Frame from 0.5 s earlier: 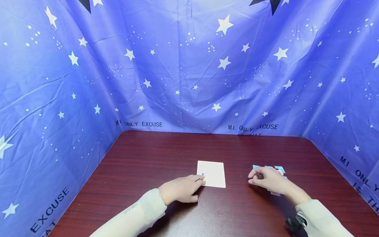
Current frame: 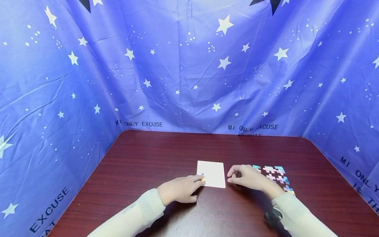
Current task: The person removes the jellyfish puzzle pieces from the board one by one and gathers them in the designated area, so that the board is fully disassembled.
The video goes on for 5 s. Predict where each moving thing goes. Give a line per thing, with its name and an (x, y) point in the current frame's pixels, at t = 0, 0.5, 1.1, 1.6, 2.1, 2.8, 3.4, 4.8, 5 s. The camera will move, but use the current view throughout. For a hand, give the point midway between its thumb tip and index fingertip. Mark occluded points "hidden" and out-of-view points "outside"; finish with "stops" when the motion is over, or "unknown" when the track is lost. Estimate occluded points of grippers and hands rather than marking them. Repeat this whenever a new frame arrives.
yellow and blue corner puzzle piece: (203, 178) (203, 178) (203, 178) (202, 178) (202, 178) (209, 177) (226, 175) (261, 188) (261, 189)
right hand: (232, 180) (216, 178) (208, 177) (206, 178) (207, 177) (212, 174) (228, 173) (264, 187) (264, 187)

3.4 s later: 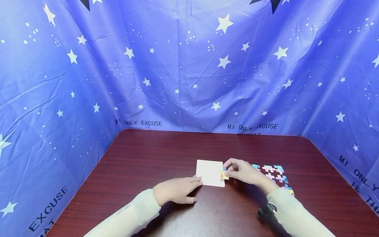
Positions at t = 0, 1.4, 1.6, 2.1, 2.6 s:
yellow and blue corner puzzle piece: (225, 174) (260, 187) stops
right hand: (227, 173) (263, 186) stops

